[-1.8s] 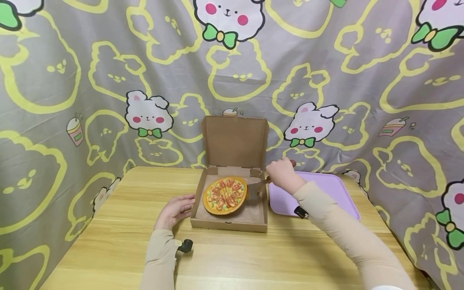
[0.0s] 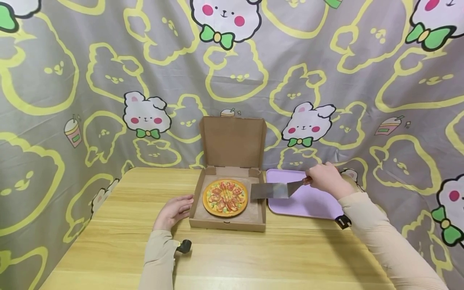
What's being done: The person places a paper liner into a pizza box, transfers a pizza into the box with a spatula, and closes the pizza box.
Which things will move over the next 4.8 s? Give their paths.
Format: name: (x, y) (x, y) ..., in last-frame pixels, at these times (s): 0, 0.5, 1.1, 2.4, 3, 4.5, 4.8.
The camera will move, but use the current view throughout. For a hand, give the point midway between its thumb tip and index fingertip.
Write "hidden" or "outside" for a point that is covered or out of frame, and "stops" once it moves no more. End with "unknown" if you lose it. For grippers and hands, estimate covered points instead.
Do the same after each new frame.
metal spatula with wooden handle: (291, 188) (298, 194) (316, 198) (320, 196) (323, 197) (330, 197) (330, 197)
left hand: (191, 200) (192, 200) (192, 200) (193, 200) (192, 198) (195, 145) (194, 135)
right hand: (313, 184) (319, 196) (340, 206) (344, 204) (329, 197) (270, 142) (266, 138)

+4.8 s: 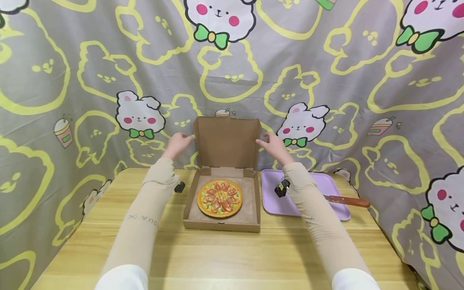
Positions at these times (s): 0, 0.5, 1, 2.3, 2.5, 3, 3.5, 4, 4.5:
cardboard pizza box: (225, 176) (226, 176) (226, 177) (226, 171) (224, 172) (224, 178) (223, 183) stops
left hand: (189, 135) (196, 133) (196, 134) (191, 135) (190, 141) (188, 152) (188, 164) (187, 181) (190, 185)
right hand: (261, 138) (257, 137) (259, 139) (263, 138) (261, 143) (258, 153) (258, 167) (260, 184) (259, 184)

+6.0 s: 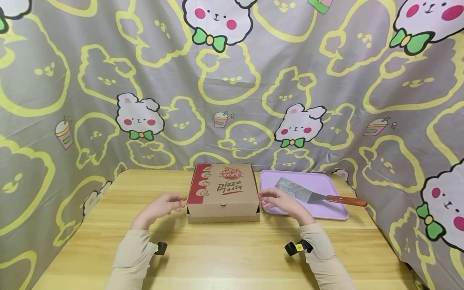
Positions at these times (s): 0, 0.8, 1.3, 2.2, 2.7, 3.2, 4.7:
left hand: (183, 203) (185, 214) (187, 215) (187, 212) (184, 194) (189, 198) unknown
right hand: (262, 198) (261, 211) (258, 214) (258, 212) (262, 198) (259, 198) unknown

